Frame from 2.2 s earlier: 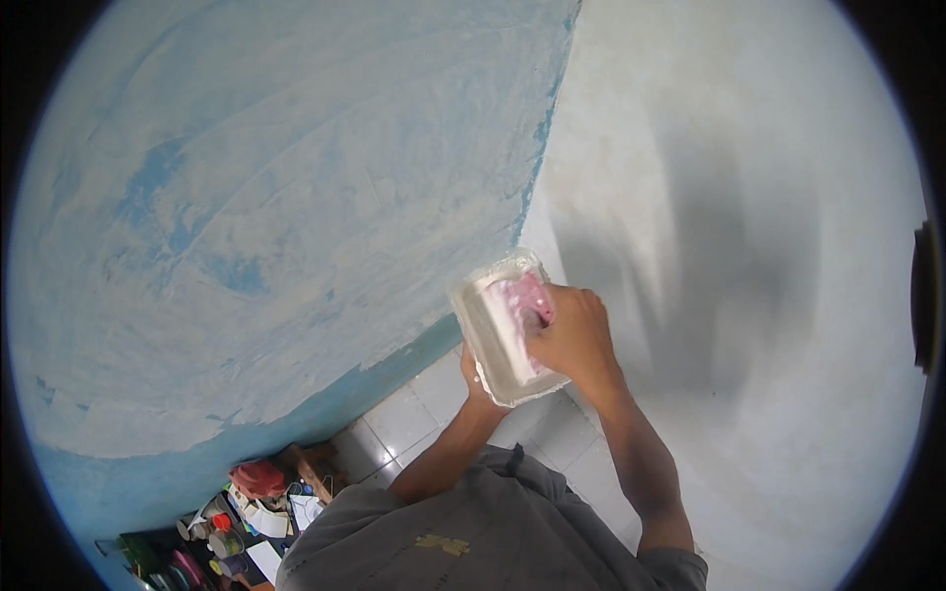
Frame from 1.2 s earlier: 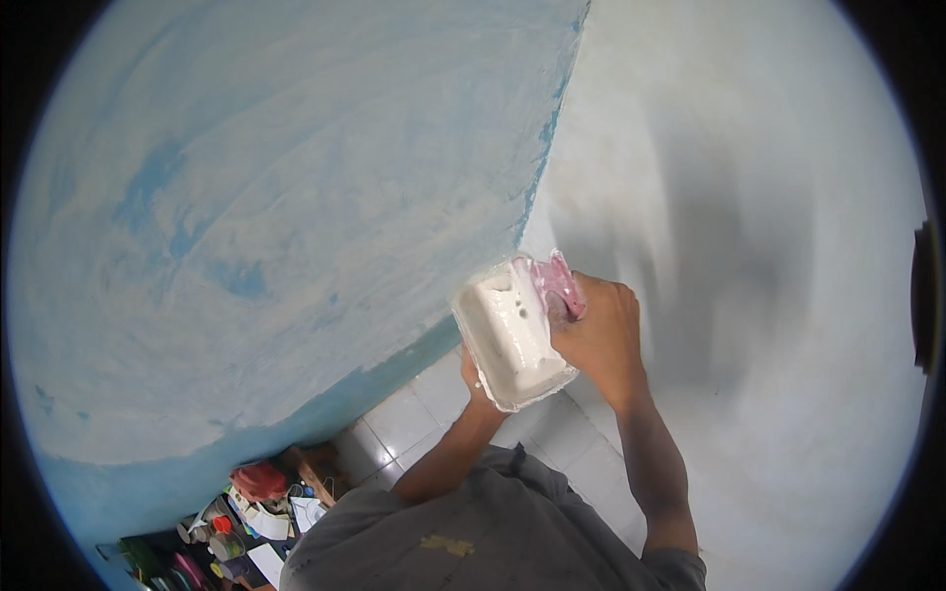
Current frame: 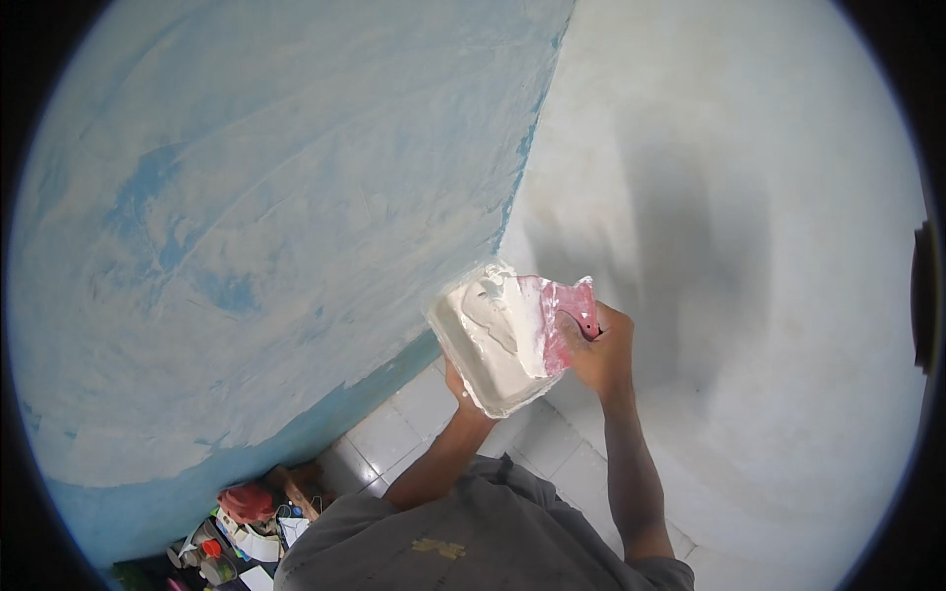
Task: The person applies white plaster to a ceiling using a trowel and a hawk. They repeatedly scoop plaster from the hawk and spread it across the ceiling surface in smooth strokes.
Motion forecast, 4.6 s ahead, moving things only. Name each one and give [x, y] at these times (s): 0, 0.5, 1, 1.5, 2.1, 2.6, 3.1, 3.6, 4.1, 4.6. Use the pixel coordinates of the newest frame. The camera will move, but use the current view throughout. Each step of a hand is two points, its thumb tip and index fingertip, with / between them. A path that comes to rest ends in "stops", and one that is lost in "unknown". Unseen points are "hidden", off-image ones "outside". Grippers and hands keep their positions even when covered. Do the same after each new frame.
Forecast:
clear plastic plaster tub: [492, 340] [496, 337] [492, 329] [496, 337] [509, 337] [521, 355] [518, 354] [509, 353] [516, 358] [523, 356]
pink plastic plaster scraper: [556, 319] [600, 269] [563, 333] [664, 295] [556, 311] [549, 331] [534, 337] [533, 327] [545, 322] [537, 324]
left hand: [437, 343]/[482, 303] [443, 344]/[483, 307] [455, 331]/[495, 296] [439, 341]/[484, 305] [463, 347]/[494, 308] [475, 353]/[510, 327] [476, 348]/[510, 322] [469, 347]/[504, 318] [477, 355]/[513, 326] [483, 350]/[524, 322]
right hand: [559, 314]/[563, 311] [609, 279]/[611, 278] [589, 361]/[571, 348] [672, 305]/[670, 287] [560, 310]/[563, 301] [556, 337]/[562, 339] [545, 341]/[551, 341] [541, 333]/[549, 333] stops

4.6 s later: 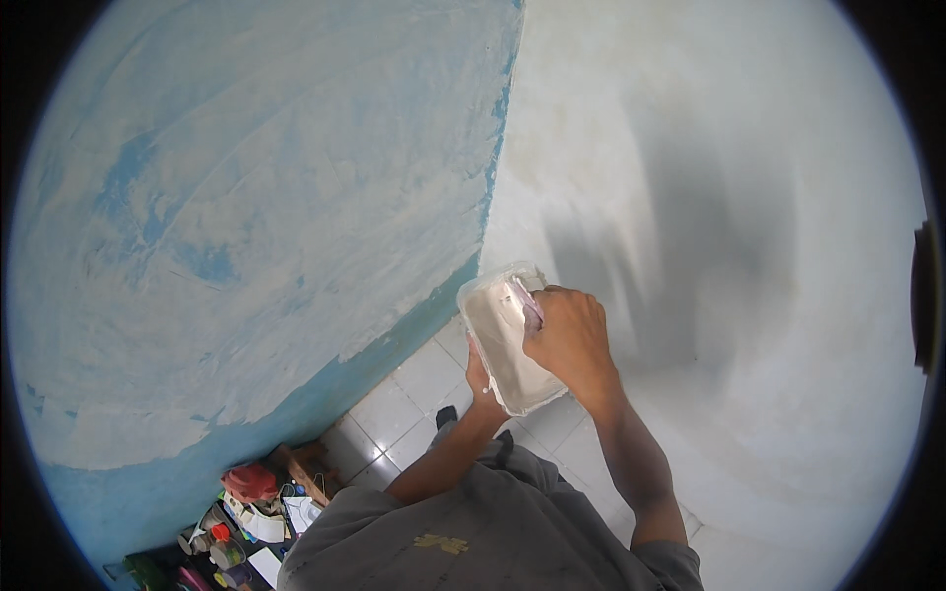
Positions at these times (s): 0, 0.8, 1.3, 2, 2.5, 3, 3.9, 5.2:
clear plastic plaster tub: [511, 340] [510, 338] [513, 326] [509, 338] [509, 338] [511, 364] [438, 376] [392, 367]
pink plastic plaster scraper: [525, 306] [508, 323] [527, 307] [515, 323] [509, 330] [521, 359] [570, 357] [625, 358]
left hand: [467, 333]/[513, 303] [464, 329]/[510, 300] [476, 324]/[520, 294] [465, 329]/[511, 305] [467, 330]/[513, 310] [478, 347]/[512, 332] [409, 363]/[461, 352] [368, 346]/[416, 348]
right hand: [536, 316]/[539, 315] [528, 331]/[529, 326] [538, 325]/[543, 325] [526, 327]/[532, 317] [519, 327]/[520, 319] [526, 347]/[525, 347] [574, 374]/[575, 368] [624, 366]/[629, 364]

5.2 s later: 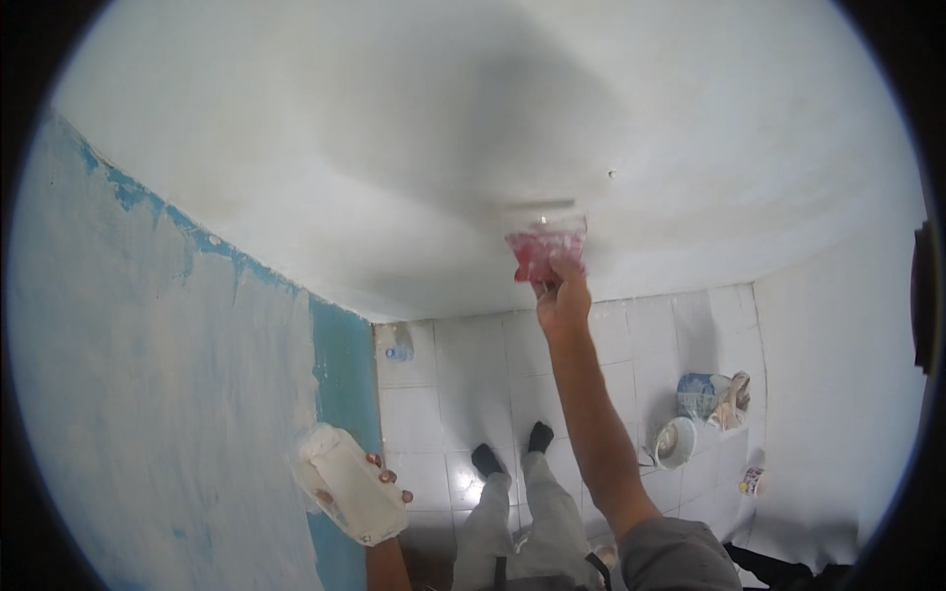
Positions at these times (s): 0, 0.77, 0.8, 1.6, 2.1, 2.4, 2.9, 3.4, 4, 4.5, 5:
clear plastic plaster tub: [350, 485] [382, 500] [383, 500] [369, 518] [373, 514] [372, 515] [363, 520] [359, 518] [346, 519] [326, 540] [341, 522]
pink plastic plaster scraper: [547, 247] [529, 242] [528, 236] [474, 280] [475, 231] [472, 265] [448, 268] [478, 265] [523, 272] [429, 273] [482, 255]
left hand: [314, 487]/[348, 449] [346, 506]/[382, 467] [348, 506]/[384, 466] [338, 528]/[361, 486] [340, 524]/[362, 480] [339, 526]/[360, 482] [334, 529]/[353, 485] [329, 528]/[346, 484] [316, 527]/[341, 486] [303, 551]/[316, 508] [313, 529]/[335, 485]
right hand: [554, 257]/[558, 248] [530, 242]/[533, 236] [530, 235]/[533, 230] [475, 280]/[478, 277] [480, 235]/[485, 230] [476, 278]/[479, 272] [450, 264]/[450, 262] [478, 277]/[483, 268] [516, 277]/[526, 272] [425, 292]/[431, 287] [465, 271]/[482, 256]

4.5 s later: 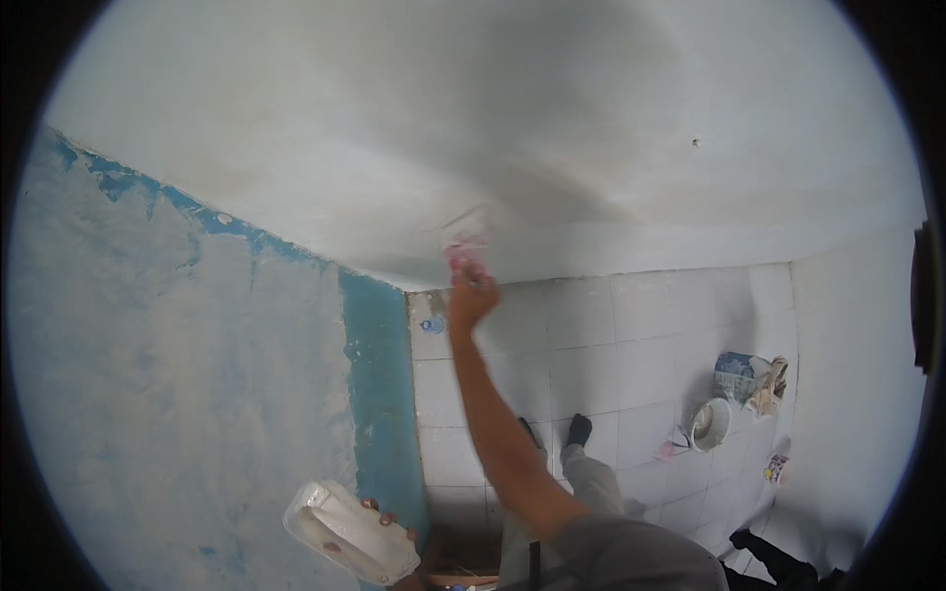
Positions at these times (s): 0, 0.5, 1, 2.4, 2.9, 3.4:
clear plastic plaster tub: [350, 533] [366, 516] [364, 520] [347, 505] stops
pink plastic plaster scraper: [467, 244] [526, 225] [619, 225] [649, 231] [704, 236] [536, 228]
left hand: [326, 544]/[341, 500] [337, 523]/[361, 479] [335, 528]/[357, 487] [312, 501]/[346, 463] stops
right hand: [463, 264]/[469, 259] [507, 242]/[525, 225] [608, 237]/[617, 232] [625, 236]/[638, 230] [699, 252]/[701, 248] [531, 249]/[540, 238]

